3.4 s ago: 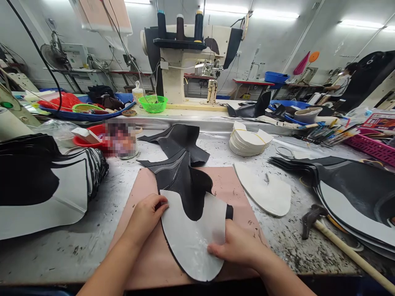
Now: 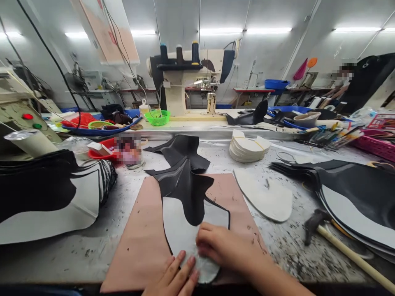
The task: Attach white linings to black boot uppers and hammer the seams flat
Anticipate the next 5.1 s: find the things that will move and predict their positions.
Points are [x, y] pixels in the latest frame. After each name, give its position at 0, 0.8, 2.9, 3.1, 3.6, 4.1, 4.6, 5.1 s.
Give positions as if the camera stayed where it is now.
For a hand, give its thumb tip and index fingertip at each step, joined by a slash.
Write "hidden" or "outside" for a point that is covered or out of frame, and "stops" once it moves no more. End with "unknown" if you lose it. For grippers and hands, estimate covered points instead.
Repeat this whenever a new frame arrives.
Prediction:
white U-shaped lining: [191, 238] [195, 236] [356, 200] [370, 206] stops
black boot upper: [185, 187] [185, 187] [377, 163] [383, 172] stops
thin pile of white linings: [267, 196] [267, 196] [267, 196] [267, 196] [258, 189] [260, 186] stops
left hand: [187, 294]/[197, 278] [195, 260]/[197, 263] unknown
right hand: [204, 254]/[198, 254] [209, 252]/[209, 255] [352, 190]/[354, 184] [293, 186]/[292, 183] [271, 214]/[270, 203] [274, 204]/[271, 204] [272, 200]/[275, 201] [271, 196]/[269, 198]

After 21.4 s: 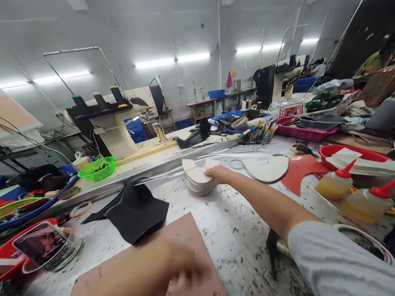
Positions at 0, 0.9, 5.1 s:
black boot upper: [136, 212] [136, 212] outside
banded bundle of white linings: [201, 176] [197, 177] [191, 189]
right hand: [209, 181]/[205, 176] [209, 180]/[199, 174] [227, 250]/[225, 244]

